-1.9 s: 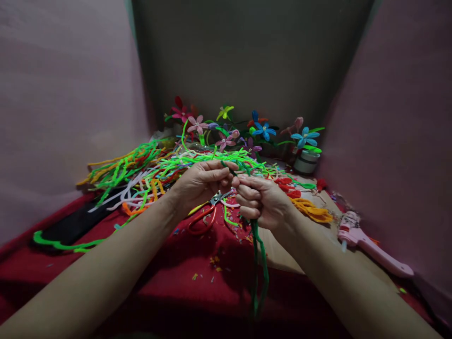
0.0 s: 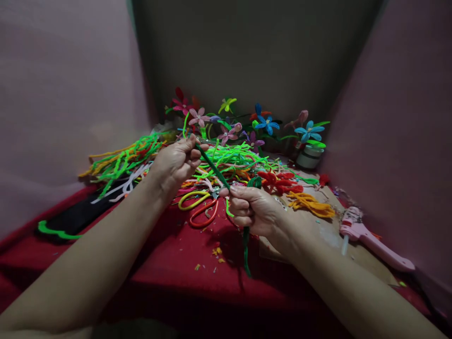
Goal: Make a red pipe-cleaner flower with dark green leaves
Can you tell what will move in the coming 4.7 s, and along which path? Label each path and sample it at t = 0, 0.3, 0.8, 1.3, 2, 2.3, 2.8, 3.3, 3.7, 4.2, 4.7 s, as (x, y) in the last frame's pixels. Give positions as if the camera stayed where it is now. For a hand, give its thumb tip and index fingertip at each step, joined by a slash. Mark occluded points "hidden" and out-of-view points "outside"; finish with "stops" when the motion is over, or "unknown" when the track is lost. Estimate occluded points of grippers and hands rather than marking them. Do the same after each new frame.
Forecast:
dark green pipe cleaner pair: (230, 190) (222, 192) (231, 179) (224, 171) (211, 165) (198, 157) (235, 176) (243, 182) stops
left hand: (197, 139)/(197, 141) (181, 133)/(182, 137) (220, 162)/(222, 159) (223, 161)/(218, 163) (212, 158)/(207, 158) (200, 152)/(198, 151) (240, 180)/(231, 186) (244, 188)/(245, 191) (244, 188)/(242, 191) (243, 184)/(243, 184) (249, 183)/(246, 182)
right hand: (231, 190)/(225, 193) (225, 200)/(217, 206) (234, 189)/(229, 192) (234, 193)/(226, 193) (223, 203)/(218, 208) (227, 214)/(214, 212) (250, 177)/(245, 178) (247, 177)/(252, 187) (248, 179)/(251, 184) (250, 182)/(252, 180) (250, 182)/(256, 180)

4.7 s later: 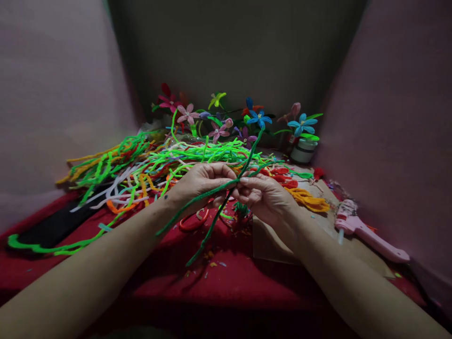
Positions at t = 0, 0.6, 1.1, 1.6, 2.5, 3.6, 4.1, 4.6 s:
dark green pipe cleaner pair: (236, 182) (238, 176) (237, 177) (235, 179) (238, 183) (240, 176) (243, 173) (234, 166)
right hand: (240, 181)/(246, 179) (240, 176)/(245, 175) (241, 177)/(244, 174) (239, 179)/(236, 175) (240, 184)/(243, 175) (245, 176)/(252, 170) (278, 152)/(262, 173) (288, 147)/(274, 175)

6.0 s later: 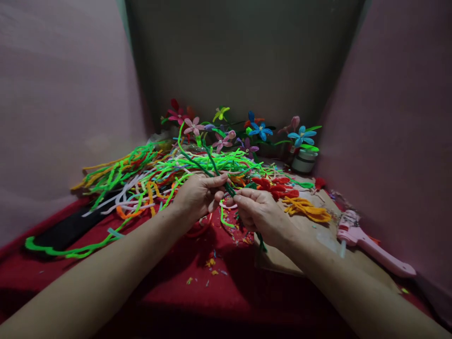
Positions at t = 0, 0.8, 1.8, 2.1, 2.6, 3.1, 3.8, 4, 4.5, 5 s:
dark green pipe cleaner pair: (230, 190) (236, 189) (227, 183) (228, 183) (215, 177) (233, 193) (239, 190) (240, 190) stops
left hand: (227, 177)/(229, 182) (240, 188)/(235, 193) (231, 175)/(230, 176) (231, 176)/(229, 176) (221, 167)/(216, 170) (238, 185)/(236, 185) (240, 185)/(228, 196) (240, 185)/(230, 199) (240, 187)/(242, 188) (240, 192)/(242, 194)
right hand: (234, 197)/(233, 205) (237, 197)/(236, 205) (240, 199)/(230, 203) (240, 202)/(240, 208) (230, 217)/(235, 228) (234, 200)/(230, 207) (242, 196)/(244, 204) (245, 196)/(242, 202) stops

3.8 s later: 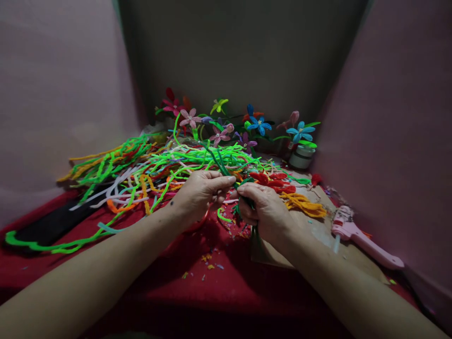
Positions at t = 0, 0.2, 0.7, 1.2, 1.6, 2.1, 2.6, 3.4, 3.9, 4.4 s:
dark green pipe cleaner pair: (237, 185) (238, 185) (240, 185) (241, 186) (240, 187) (240, 191) (241, 192) (239, 198) (241, 193) (236, 188)
left hand: (237, 179)/(225, 191) (238, 179)/(227, 194) (237, 181)/(240, 182) (237, 186)/(239, 189) (237, 187)/(242, 182) (238, 190)/(241, 191) (239, 193)/(244, 195) (237, 198)/(228, 206) (242, 195)/(235, 200) (235, 182)/(227, 188)
right hand: (239, 191)/(241, 199) (242, 190)/(239, 197) (243, 186)/(239, 193) (244, 189)/(241, 195) (244, 189)/(239, 196) (242, 194)/(237, 201) (245, 197)/(241, 204) (243, 207)/(248, 222) (245, 197)/(250, 215) (240, 196)/(242, 204)

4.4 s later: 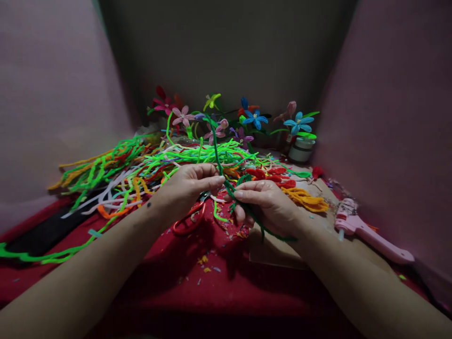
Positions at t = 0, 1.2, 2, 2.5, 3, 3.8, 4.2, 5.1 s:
dark green pipe cleaner pair: (228, 186) (203, 165) (225, 191) (224, 185) (209, 175) (202, 168) (210, 171) (222, 189)
left hand: (227, 180)/(220, 187) (206, 162)/(198, 170) (230, 184)/(219, 195) (226, 180)/(216, 192) (210, 168)/(203, 179) (204, 162)/(196, 173) (209, 164)/(201, 175) (225, 178)/(216, 191)
right hand: (233, 195)/(235, 204) (230, 202)/(241, 214) (222, 196)/(224, 208) (227, 205)/(230, 217) (226, 211)/(226, 222) (225, 217)/(239, 228) (251, 185)/(240, 186) (218, 198)/(221, 202)

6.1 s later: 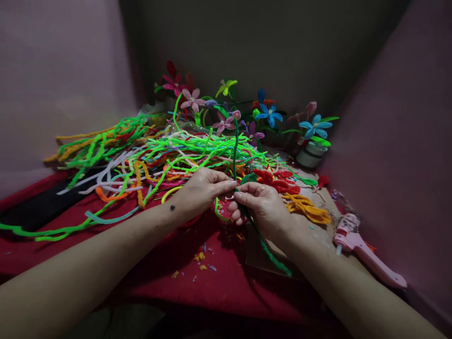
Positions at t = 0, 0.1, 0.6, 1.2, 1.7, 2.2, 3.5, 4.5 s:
dark green pipe cleaner pair: (236, 189) (236, 189) (237, 190) (239, 190) (239, 194) (238, 195) (234, 200) (235, 191)
left hand: (239, 185)/(235, 199) (238, 185)/(235, 198) (237, 190)/(236, 191) (236, 187)/(240, 190) (230, 192)/(236, 195) (231, 192)/(238, 193) (238, 201)/(227, 208) (236, 192)/(228, 200)
right hand: (232, 194)/(234, 194) (234, 192)/(235, 193) (236, 188)/(238, 193) (239, 191)/(241, 198) (238, 195)/(239, 199) (236, 195)/(237, 200) (234, 203)/(240, 205) (237, 195)/(239, 194)

